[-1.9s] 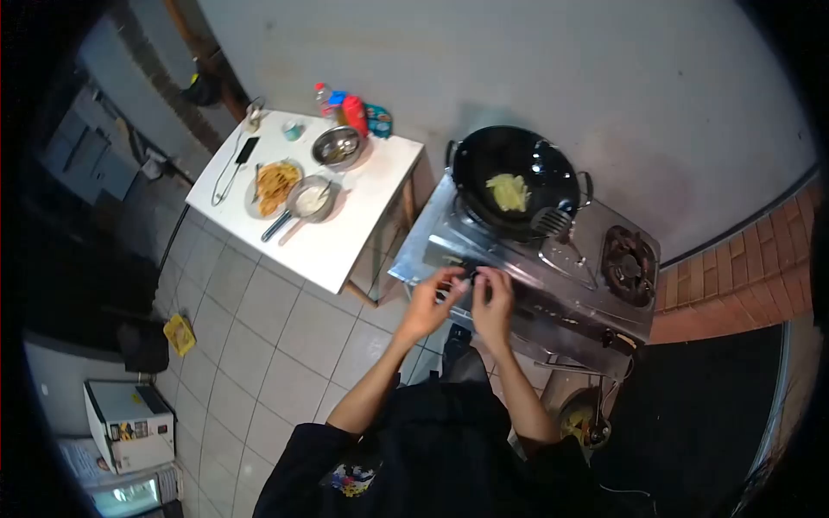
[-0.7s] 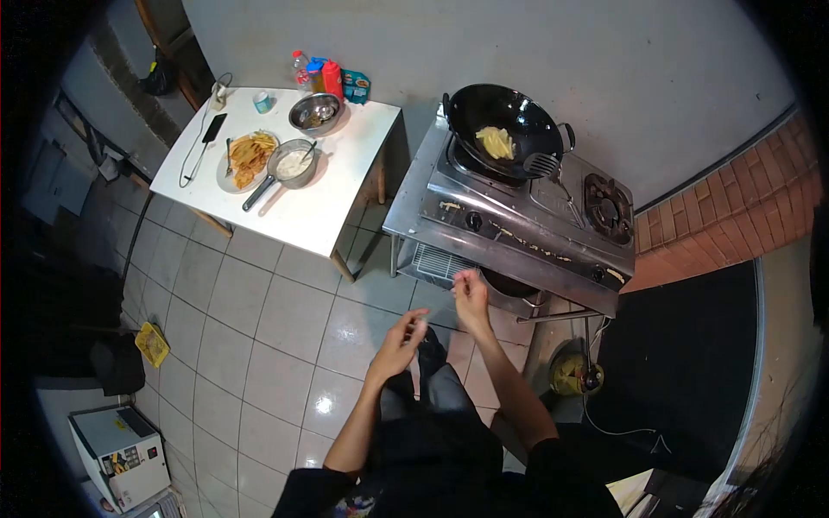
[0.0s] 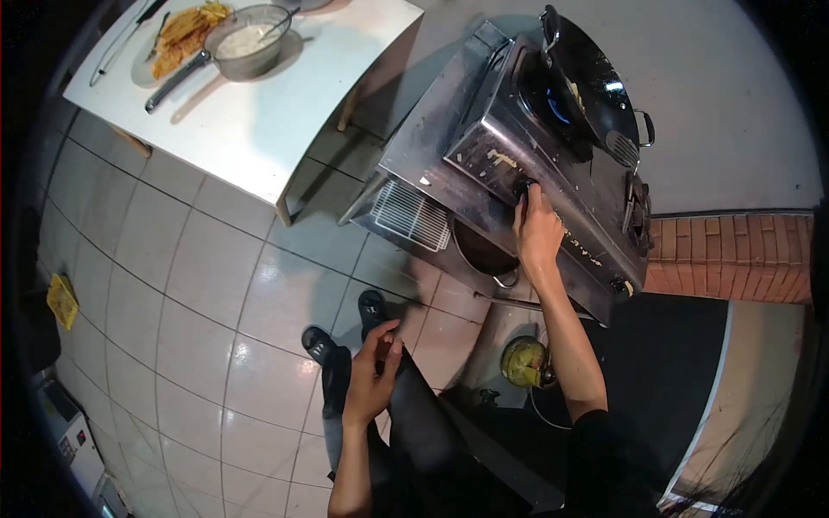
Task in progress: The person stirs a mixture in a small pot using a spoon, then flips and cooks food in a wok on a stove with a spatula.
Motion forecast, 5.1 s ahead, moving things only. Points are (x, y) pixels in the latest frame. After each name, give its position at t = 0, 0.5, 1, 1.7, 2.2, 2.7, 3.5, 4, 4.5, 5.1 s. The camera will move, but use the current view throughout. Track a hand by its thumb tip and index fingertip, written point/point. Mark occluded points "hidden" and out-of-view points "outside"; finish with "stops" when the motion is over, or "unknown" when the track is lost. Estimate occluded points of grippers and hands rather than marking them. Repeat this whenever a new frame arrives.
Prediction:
small saucepan with white mixture: (247, 43) (247, 43) (247, 43) (247, 43) (247, 43) (247, 43) (251, 51) (253, 35) outside outside
metal spoon: (275, 26) (275, 26) (275, 26) (275, 26) (275, 26) (275, 26) (259, 41) outside outside outside
left hand: (399, 344)/(396, 325) (405, 347)/(397, 324) (412, 350)/(404, 325) (436, 316)/(432, 283) (390, 257)/(396, 242) (238, 87)/(241, 90) (208, 94)/(210, 99) (213, 74)/(208, 82) (213, 21)/(195, 44) outside/(210, 18)
right hand: (523, 199)/(530, 195) (523, 197)/(530, 195) (523, 199)/(532, 195) (508, 280)/(525, 261) (431, 251)/(438, 221) (323, 66)/(329, 63) (268, 46)/(273, 49) outside outside outside

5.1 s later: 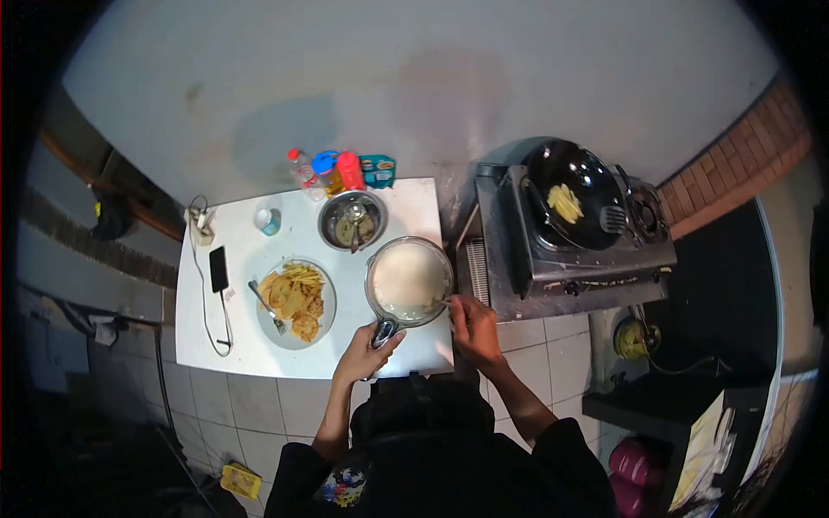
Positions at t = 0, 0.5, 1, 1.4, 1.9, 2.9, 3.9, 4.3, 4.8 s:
small saucepan with white mixture: (408, 281) (460, 281) (512, 287) (545, 296) (560, 293) (560, 306) (555, 311) (547, 312) (546, 308)
metal spoon: (437, 303) (492, 302) (544, 299) (584, 304) (603, 295) (599, 299) (602, 318) (605, 328) (590, 311)
left hand: (404, 335)/(392, 344) (448, 334)/(437, 341) (506, 338)/(495, 347) (541, 342)/(532, 350) (556, 337)/(546, 342) (557, 352)/(545, 356) (552, 357)/(543, 358) (547, 358)/(539, 359) (546, 354)/(537, 355)
right hand: (455, 298)/(450, 296) (504, 302)/(498, 302) (544, 308)/(540, 306) (571, 318)/(566, 313) (595, 299)/(591, 294) (599, 286)/(589, 292) (598, 312)/(592, 310) (599, 323)/(595, 321) (592, 294)/(583, 300)

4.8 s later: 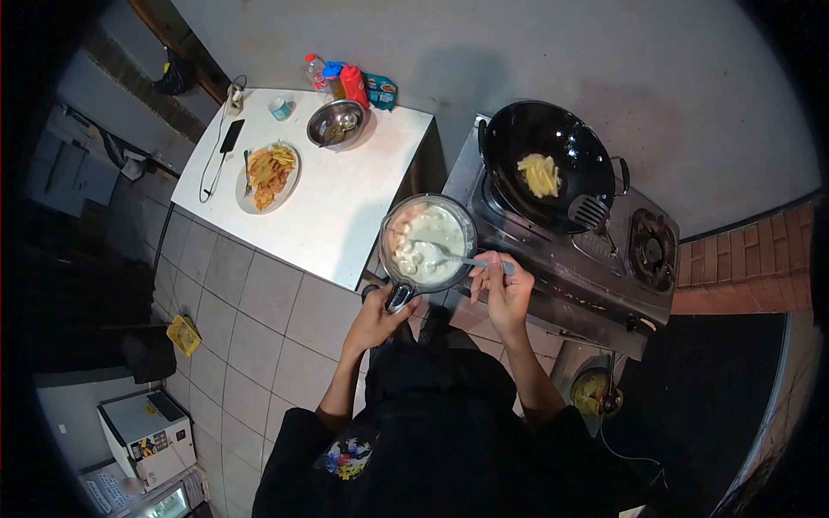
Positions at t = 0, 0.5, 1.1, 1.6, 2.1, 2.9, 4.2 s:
small saucepan with white mixture: (427, 243) (431, 243) (404, 241) (369, 225) (359, 212) (359, 212) (351, 213)
metal spoon: (456, 259) (451, 268) (420, 241) (359, 242) (354, 215) (365, 220) (363, 207)
left hand: (416, 303)/(411, 300) (424, 302)/(415, 304) (397, 298)/(391, 298) (355, 278)/(352, 283) (341, 260)/(337, 268) (341, 253)/(335, 262) (345, 246)/(339, 248)
right hand: (490, 257)/(477, 259) (472, 284)/(467, 276) (457, 237)/(444, 243) (383, 252)/(378, 245) (375, 210)/(374, 215) (385, 216)/(380, 221) (418, 259)/(423, 244)

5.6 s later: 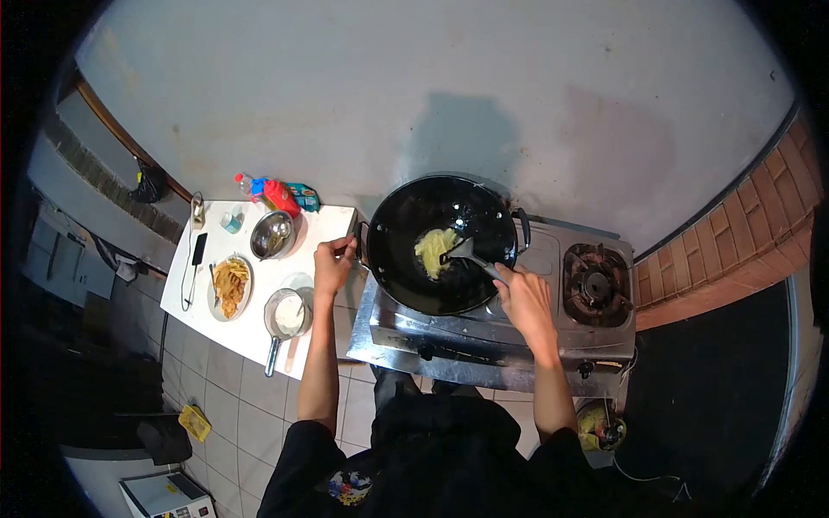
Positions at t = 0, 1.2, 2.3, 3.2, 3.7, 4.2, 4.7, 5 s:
slotted metal spatula: (464, 254) (471, 218) (454, 244) (459, 245) (462, 254) (437, 245) (461, 248) (454, 247)
pale yellow potato strips: (434, 250) (431, 253) (422, 249) (409, 242) (418, 246) (410, 246) (419, 244) (422, 244)
right hand: (499, 281)/(500, 266) (507, 205)/(514, 210) (480, 199)/(489, 214) (492, 202)/(502, 218) (493, 216)/(500, 230) (481, 211)/(487, 230) (506, 217)/(510, 225) (483, 211)/(489, 222)

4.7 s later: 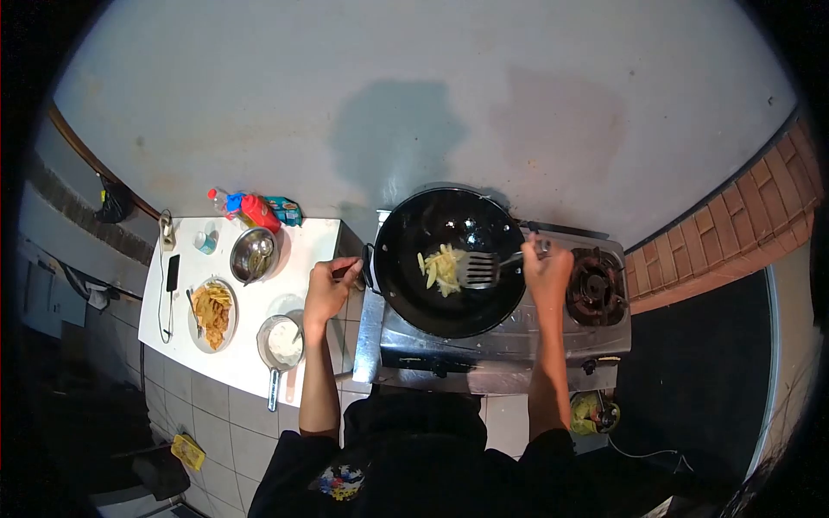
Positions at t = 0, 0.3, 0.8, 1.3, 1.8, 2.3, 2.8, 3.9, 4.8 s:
slotted metal spatula: (482, 269) (472, 267) (467, 258) (478, 266) (466, 271) (462, 268) (463, 263) (476, 256) (502, 249)
right hand: (529, 238)/(532, 244) (503, 230)/(508, 241) (513, 225)/(518, 242) (509, 228)/(517, 246) (500, 230)/(507, 247) (499, 231)/(505, 246) (502, 224)/(507, 240) (514, 225)/(519, 242) (520, 219)/(528, 234)

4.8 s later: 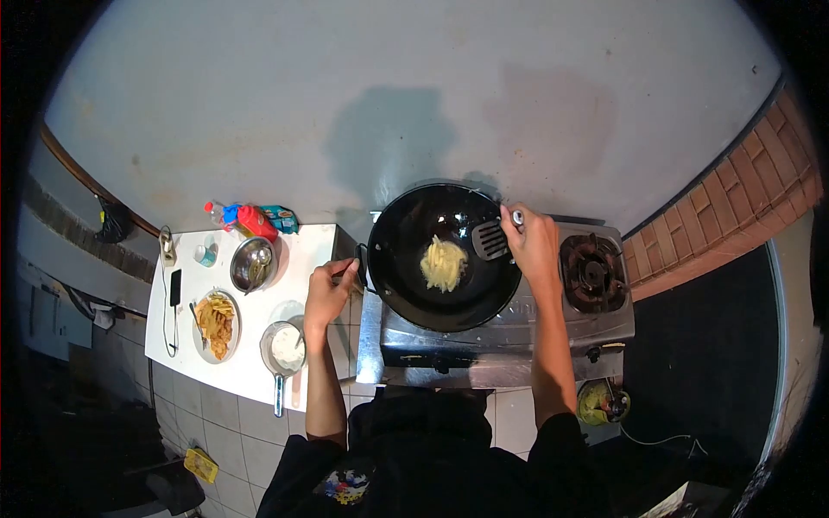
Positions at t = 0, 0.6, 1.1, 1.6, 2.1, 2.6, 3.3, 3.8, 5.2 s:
slotted metal spatula: (491, 238) (437, 249) (441, 262) (469, 259) (444, 253) (449, 252) (460, 253) (455, 227) (468, 253)
pale yellow potato strips: (443, 264) (420, 259) (429, 265) (438, 262) (424, 267) (431, 262) (448, 263) stops
left hand: (358, 264)/(352, 262) (355, 262)/(352, 264) (354, 259)/(353, 268) (356, 261)/(353, 266) (350, 260)/(345, 263) (352, 262)/(347, 265) (358, 275)/(350, 271) (353, 291)/(345, 286) (359, 281)/(351, 273)
right hand: (506, 207)/(516, 222) (453, 237)/(457, 240) (469, 233)/(475, 242) (495, 219)/(500, 233) (473, 233)/(478, 245) (481, 223)/(486, 235) (494, 207)/(500, 224) (470, 218)/(471, 212) (493, 281)/(492, 268)

